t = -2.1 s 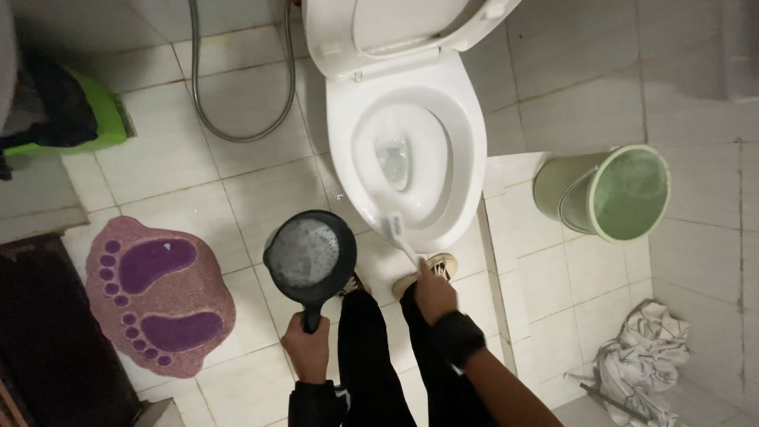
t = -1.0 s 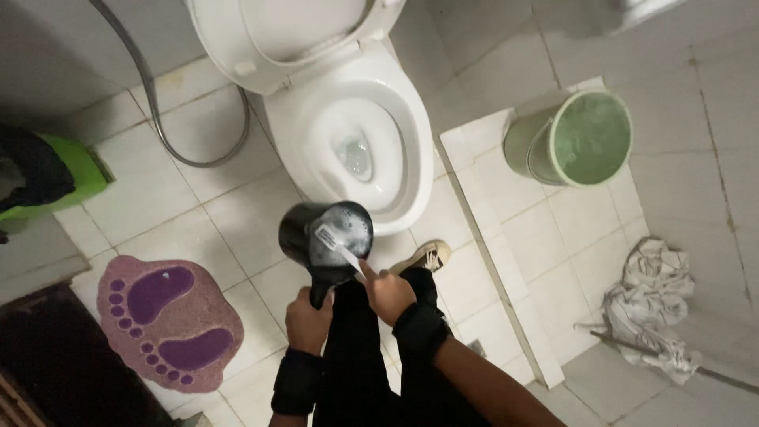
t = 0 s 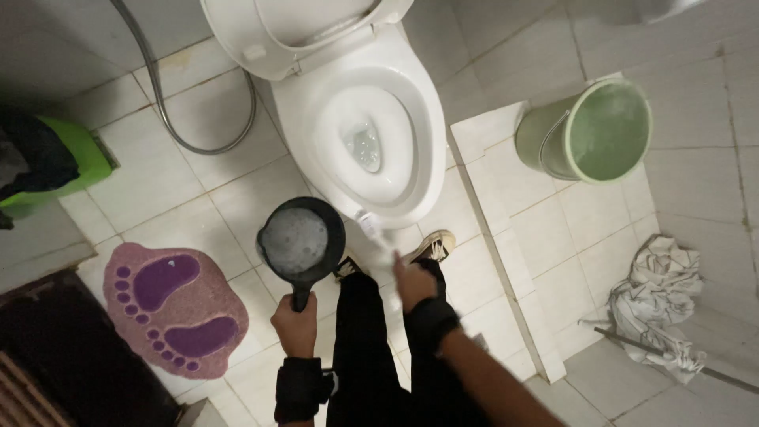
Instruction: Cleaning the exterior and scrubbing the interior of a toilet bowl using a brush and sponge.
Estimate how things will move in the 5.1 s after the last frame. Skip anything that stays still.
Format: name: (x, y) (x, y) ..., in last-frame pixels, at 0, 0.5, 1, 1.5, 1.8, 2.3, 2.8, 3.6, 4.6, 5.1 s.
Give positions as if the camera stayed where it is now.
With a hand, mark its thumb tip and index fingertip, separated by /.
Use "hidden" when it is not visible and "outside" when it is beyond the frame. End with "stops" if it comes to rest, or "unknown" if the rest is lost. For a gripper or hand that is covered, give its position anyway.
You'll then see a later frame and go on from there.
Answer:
black water dipper: (301, 242) (308, 242) (351, 221) (380, 159) (352, 190) (336, 246) (341, 227) (383, 204) (386, 203) (368, 214)
small white scrub brush: (379, 237) (401, 230) (442, 186) (427, 192) (422, 179) (419, 145) (445, 158) (442, 162) (433, 69) (422, 187)
left hand: (312, 294)/(306, 306) (316, 295)/(309, 305) (351, 274)/(341, 278) (388, 224)/(379, 225) (378, 239)/(380, 246) (356, 287)/(353, 294) (359, 269)/(355, 274) (396, 246)/(388, 246) (401, 246)/(392, 246) (380, 258)/(373, 259)
right hand: (409, 269)/(406, 252) (424, 258)/(420, 240) (460, 208)/(458, 199) (439, 206)/(433, 192) (442, 192)/(437, 181) (432, 157)/(435, 160) (478, 177)/(471, 163) (473, 174)/(470, 157) (452, 90)/(451, 80) (449, 206)/(445, 189)

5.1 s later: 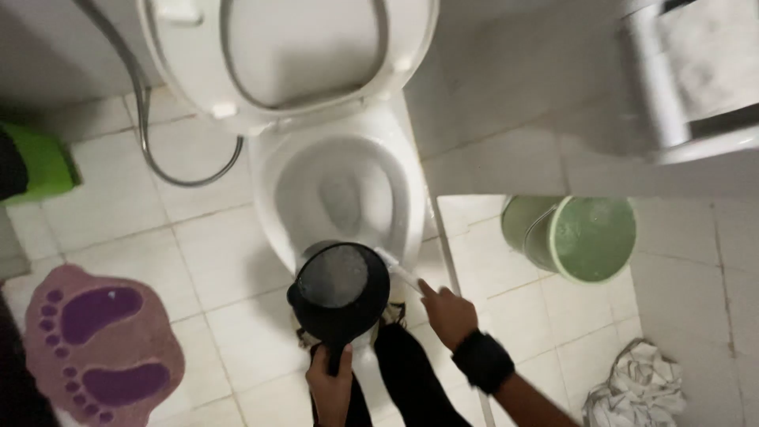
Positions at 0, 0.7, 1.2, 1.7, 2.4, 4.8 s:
black water dipper: (339, 293) (276, 319) (290, 316) (299, 268) (257, 286) hidden
small white scrub brush: (401, 272) (361, 193) (333, 198) (396, 244) (352, 247) (388, 204)
left hand: (344, 346)/(337, 343) (283, 378)/(274, 374) (292, 382)/(280, 372) (292, 336)/(285, 335) (275, 339)/(260, 335) unknown
right hand: (427, 298)/(425, 277) (369, 206)/(373, 210) (356, 221)/(352, 202) (407, 259)/(408, 248) (360, 279)/(372, 279) (389, 211)/(392, 208)

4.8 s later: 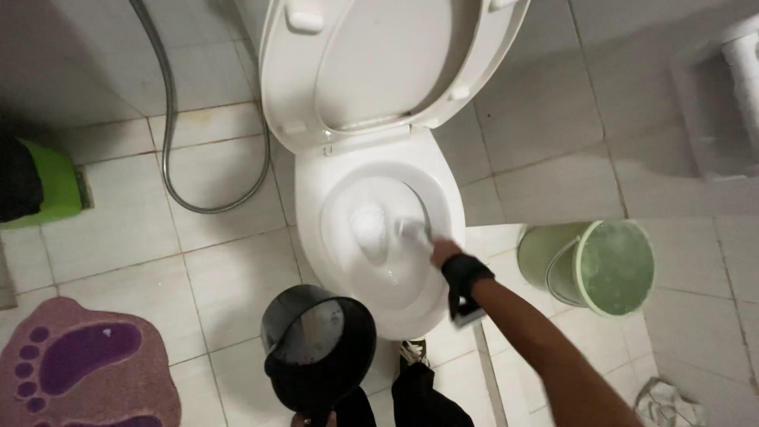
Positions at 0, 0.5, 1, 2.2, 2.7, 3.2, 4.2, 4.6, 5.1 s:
small white scrub brush: (422, 237) (430, 268) (387, 187) (392, 270) (381, 209) (398, 268) (375, 292) (427, 245) (422, 295)
right hand: (424, 244)/(426, 241) (436, 266)/(435, 263) (401, 205)/(400, 201) (400, 283)/(402, 273) (400, 217)/(403, 221) (414, 277)/(415, 273) (396, 308)/(390, 301) (439, 265)/(437, 255) (431, 306)/(428, 294)

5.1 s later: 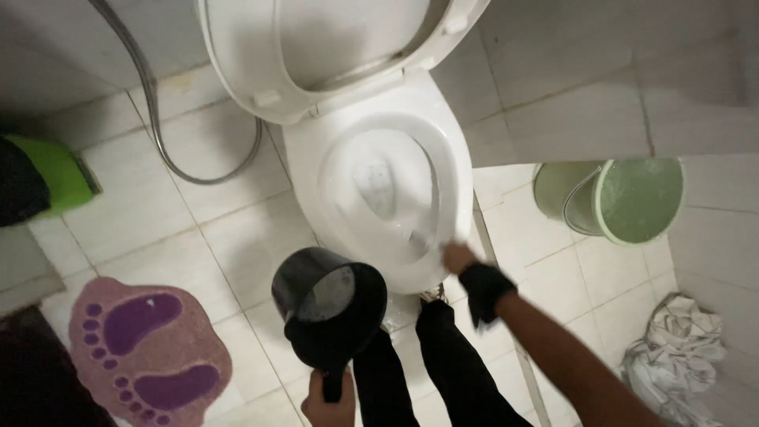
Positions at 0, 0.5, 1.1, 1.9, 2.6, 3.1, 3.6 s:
small white scrub brush: (432, 244) (472, 255) (449, 271) (442, 255) (452, 222) (460, 192) (434, 81)
right hand: (441, 255)/(438, 243) (487, 291)/(485, 270) (458, 308)/(458, 285) (448, 284)/(452, 266) (381, 307)/(377, 297) (470, 220)/(465, 207) (443, 83)/(443, 108)

